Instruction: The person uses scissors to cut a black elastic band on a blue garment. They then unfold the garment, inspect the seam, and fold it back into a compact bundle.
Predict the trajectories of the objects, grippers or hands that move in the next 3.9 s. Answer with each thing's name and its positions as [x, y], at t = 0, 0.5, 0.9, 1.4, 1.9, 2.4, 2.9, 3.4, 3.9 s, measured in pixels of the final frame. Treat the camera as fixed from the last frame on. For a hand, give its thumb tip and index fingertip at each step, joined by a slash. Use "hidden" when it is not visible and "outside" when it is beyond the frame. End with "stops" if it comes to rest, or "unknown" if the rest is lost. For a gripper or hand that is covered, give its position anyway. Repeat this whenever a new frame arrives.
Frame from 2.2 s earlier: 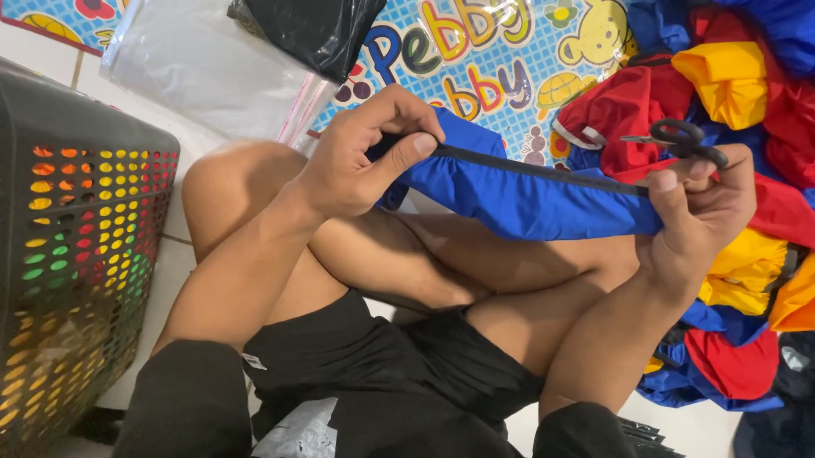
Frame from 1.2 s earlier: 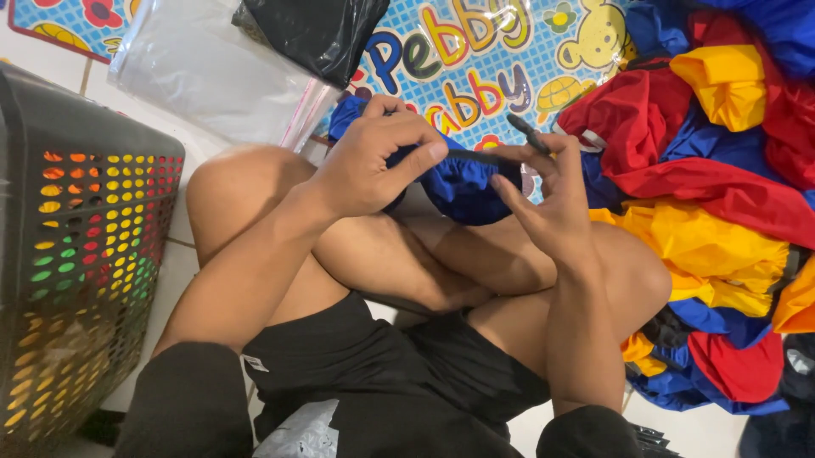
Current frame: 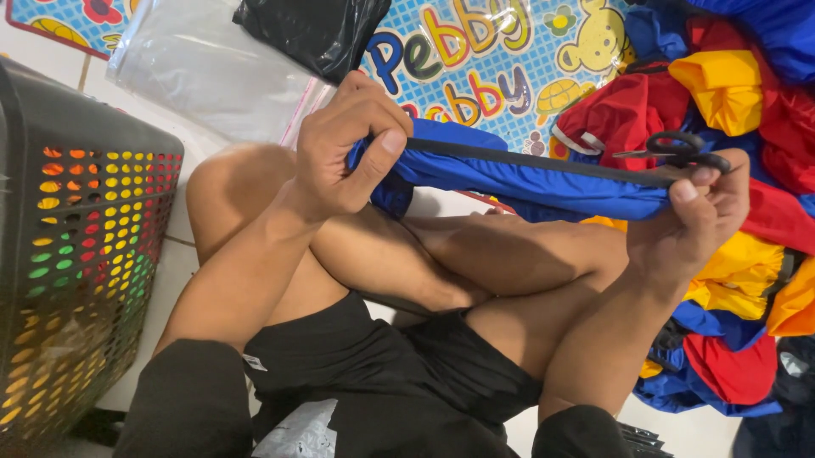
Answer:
blue garment with black elastic trim: [509, 176] [483, 192] [462, 190] [469, 195] [460, 197] [461, 193] [457, 202] [458, 198] [456, 193]
black-handled scissors: [671, 151] [596, 150] [547, 151] [562, 146] [539, 147] [578, 137] [547, 151] [547, 152] [525, 181]
left hand: [396, 131]/[394, 156] [455, 156]/[457, 167] [464, 157]/[460, 181] [473, 174]/[473, 165] [473, 190]/[477, 178] [474, 182]/[475, 171] [477, 198]/[474, 183] [469, 159]/[443, 182] [467, 149]/[443, 184]
right hand: [683, 182]/[706, 175] [596, 171]/[617, 164] [483, 198]/[546, 170] [500, 182]/[562, 163] [483, 185]/[534, 166] [528, 162]/[582, 146] [487, 183]/[539, 165] [538, 209]/[522, 177] [520, 199]/[538, 180]

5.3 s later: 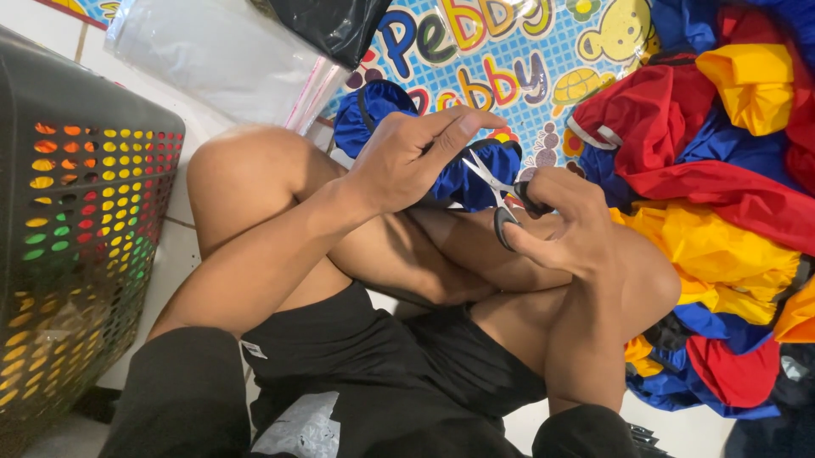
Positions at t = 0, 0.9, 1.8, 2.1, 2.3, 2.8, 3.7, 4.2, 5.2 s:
blue garment with black elastic trim: [452, 176] [443, 174] [464, 189] [449, 175] [457, 178] [460, 158] [459, 192] [460, 196] [461, 202]
black-handled scissors: [506, 197] [542, 187] [534, 205] [534, 201] [541, 201] [540, 200] [524, 208] [515, 210] [516, 210]
left hand: [466, 118]/[503, 122] [439, 80]/[475, 123] [475, 172]/[483, 184] [467, 178]/[474, 185] [479, 176]/[489, 178] [473, 161]/[496, 150] [477, 171]/[491, 178] [482, 175]/[487, 190] [485, 179]/[493, 191]
right hand: [498, 216]/[540, 219] [544, 204]/[579, 219] [527, 229]/[558, 232] [530, 225]/[559, 230] [532, 221]/[563, 230] [532, 222]/[562, 229] [517, 232]/[558, 236] [513, 238]/[548, 239] [515, 228]/[544, 239]

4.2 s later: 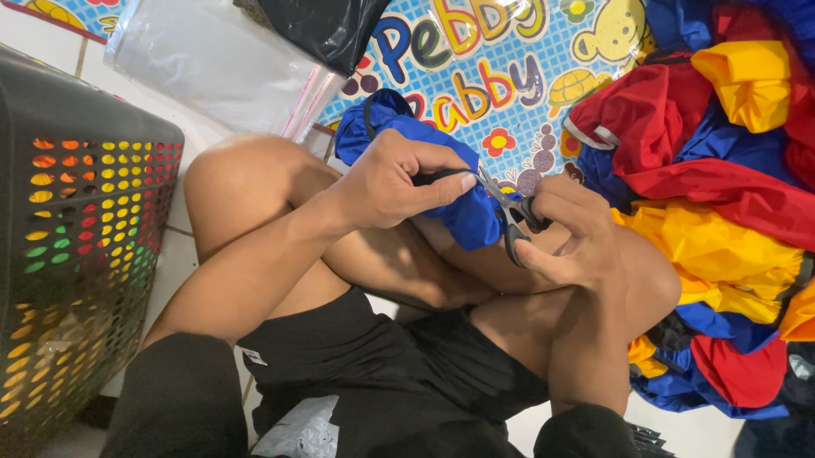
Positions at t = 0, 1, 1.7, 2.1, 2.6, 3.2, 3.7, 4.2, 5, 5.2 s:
blue garment with black elastic trim: [452, 197] [453, 203] [456, 191] [463, 187] [470, 180] [474, 182] [434, 196] [437, 183] [484, 176] [498, 175]
black-handled scissors: [509, 210] [509, 210] [643, 121] [548, 126] [591, 122] [613, 135] [516, 139] [530, 130] [595, 131] [626, 133]
left hand: [473, 176]/[478, 191] [476, 180]/[484, 192] [448, 176]/[502, 101] [455, 166]/[490, 103] [462, 139]/[472, 122] [464, 146]/[456, 132] [467, 159]/[458, 164] [464, 162]/[463, 166] [448, 134]/[434, 169] [442, 143]/[430, 167]
right hand: [507, 239]/[543, 239] [509, 228]/[538, 238] [681, 155]/[612, 114] [531, 181]/[550, 161] [562, 172]/[592, 153] [579, 174]/[615, 160] [475, 209]/[509, 162] [495, 177]/[524, 144] [608, 173]/[628, 161] [632, 175]/[651, 168]

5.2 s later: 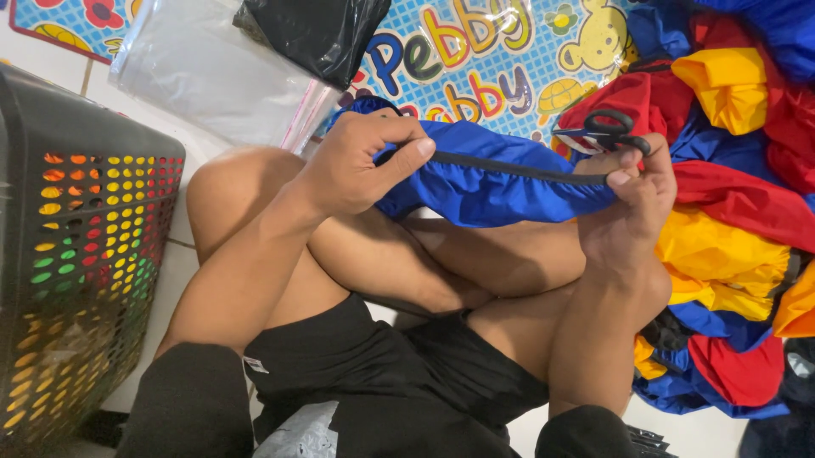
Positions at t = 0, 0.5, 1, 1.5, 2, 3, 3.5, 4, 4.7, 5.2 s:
blue garment with black elastic trim: [484, 176] [494, 166] [472, 183] [451, 158] [468, 168] [488, 167] [469, 179] [464, 146] [478, 167] [503, 163]
black-handled scissors: [605, 132] [648, 139] [548, 154] [594, 116] [552, 128] [598, 137] [518, 153] [550, 123] [580, 132] [633, 133]
left hand: [428, 145]/[418, 168] [400, 126]/[392, 145] [439, 154]/[442, 151] [433, 109]/[438, 135] [435, 134]/[433, 156] [413, 139]/[403, 157] [466, 166]/[486, 139] [444, 127]/[446, 136] [424, 131]/[415, 148] [416, 137]/[412, 149]
right hand: [612, 172]/[630, 165] [645, 183]/[672, 173] [538, 180]/[557, 164] [511, 155]/[576, 129] [564, 172]/[580, 146] [596, 184]/[619, 169] [503, 196]/[513, 170] [461, 182]/[536, 138] [572, 167]/[595, 152] [617, 169]/[651, 161]

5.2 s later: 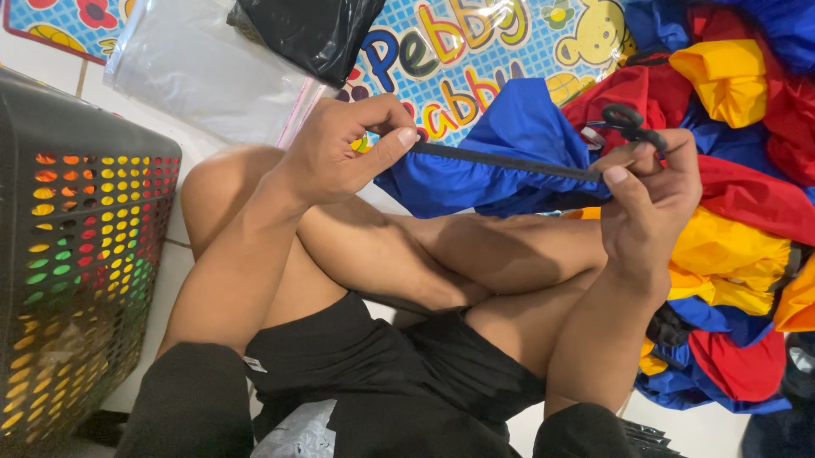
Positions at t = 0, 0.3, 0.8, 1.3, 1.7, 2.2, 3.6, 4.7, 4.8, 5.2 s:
blue garment with black elastic trim: [497, 159] [504, 155] [459, 149] [450, 183] [451, 180] [445, 182] [411, 161] [442, 155] [451, 151] [464, 162]
black-handled scissors: [628, 127] [627, 132] [504, 135] [519, 133] [534, 135] [507, 142] [515, 145] [281, 101] stops
left hand: [409, 133]/[405, 146] [408, 118]/[392, 141] [471, 163]/[459, 143] [462, 156]/[451, 157] [465, 174]/[437, 156] [461, 189]/[441, 160] [396, 219]/[388, 206] [456, 212]/[463, 209] [456, 215]/[464, 212] [427, 106]/[449, 101]
right hand: [612, 163]/[646, 155] [616, 166]/[651, 158] [489, 182]/[506, 145] [500, 170]/[526, 148] [485, 176]/[531, 148] [495, 177]/[514, 155] [499, 151]/[501, 155] [325, 95]/[337, 93] [358, 85]/[364, 88] [525, 144]/[522, 119]

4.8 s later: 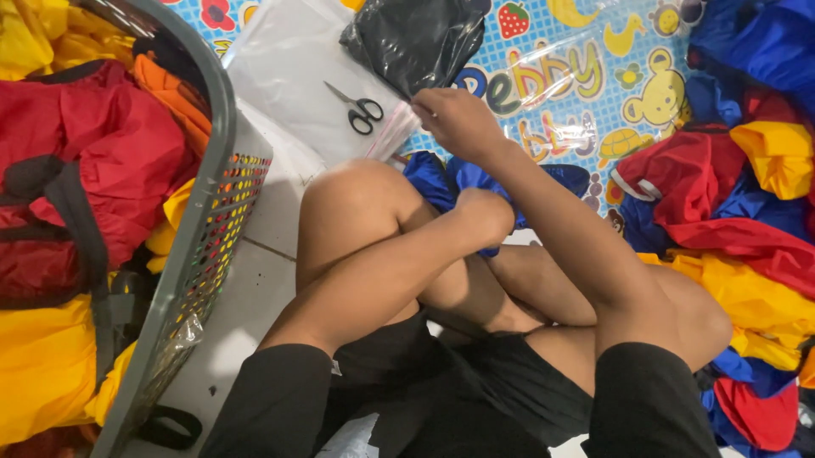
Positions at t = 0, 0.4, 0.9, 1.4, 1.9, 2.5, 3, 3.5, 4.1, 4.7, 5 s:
blue garment with black elastic trim: [490, 182] [509, 195] [521, 151] [577, 134] [585, 150] [644, 128] [538, 157] [523, 149] [613, 100] [593, 162] [636, 183]
left hand: [488, 244]/[495, 242] [486, 139]/[507, 138] [483, 97]/[432, 116] [562, 190]/[558, 89] [321, 62]/[336, 0] [373, 28]/[399, 23] [368, 141]/[392, 140] [393, 122]/[383, 66] [445, 24]/outside [523, 178]/[559, 145] [568, 192]/[530, 195]
right hand: [415, 109]/[419, 112] [566, 185]/[566, 161] [615, 138]/[635, 186] [587, 179]/[598, 123] outside outside [622, 198]/[633, 214] [664, 209]/[651, 224] [777, 173]/[734, 186] [722, 188]/[643, 125] [760, 168]/[711, 106]

